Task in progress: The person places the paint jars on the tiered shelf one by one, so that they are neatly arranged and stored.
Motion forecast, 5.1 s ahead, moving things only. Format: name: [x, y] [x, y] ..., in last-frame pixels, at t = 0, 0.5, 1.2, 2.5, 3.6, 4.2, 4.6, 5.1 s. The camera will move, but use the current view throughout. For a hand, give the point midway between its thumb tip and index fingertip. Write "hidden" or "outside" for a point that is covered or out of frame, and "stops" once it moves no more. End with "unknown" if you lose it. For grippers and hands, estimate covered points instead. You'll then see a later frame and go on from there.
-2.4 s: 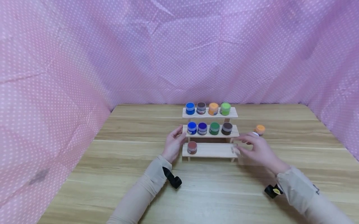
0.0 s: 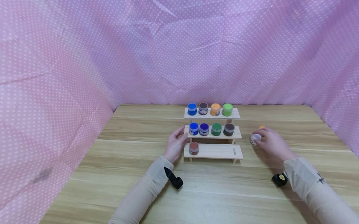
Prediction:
white paint jar: [256, 139] [256, 139] [255, 139] [258, 136] [234, 138] [215, 142] [209, 145] [207, 147]
right hand: [255, 138] [254, 138] [253, 139] [257, 136] [233, 139] [212, 144] [206, 147] [204, 149]

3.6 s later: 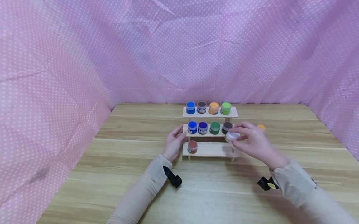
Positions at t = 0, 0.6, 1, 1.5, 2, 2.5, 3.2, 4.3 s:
white paint jar: [232, 137] [213, 141] [208, 144] [206, 146] stops
right hand: [231, 138] [210, 143] [205, 145] [203, 148] [202, 148] [201, 149] [205, 147] [228, 145]

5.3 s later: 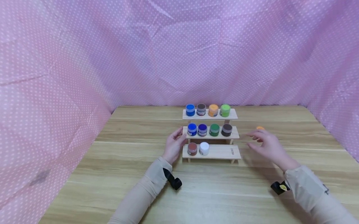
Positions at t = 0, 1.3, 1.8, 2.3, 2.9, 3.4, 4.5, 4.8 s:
orange paint jar: [260, 129] [260, 129] [260, 130] [260, 131] [260, 133] [259, 133] [257, 132] [251, 132]
right hand: [247, 141] [256, 128] [256, 129] [257, 130] [256, 133] [257, 133] [255, 132] [250, 134]

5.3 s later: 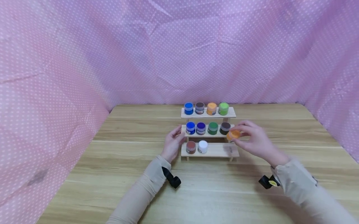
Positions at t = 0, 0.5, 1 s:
orange paint jar: [233, 136] [221, 143] [216, 146]
right hand: [233, 137] [219, 145] [213, 149]

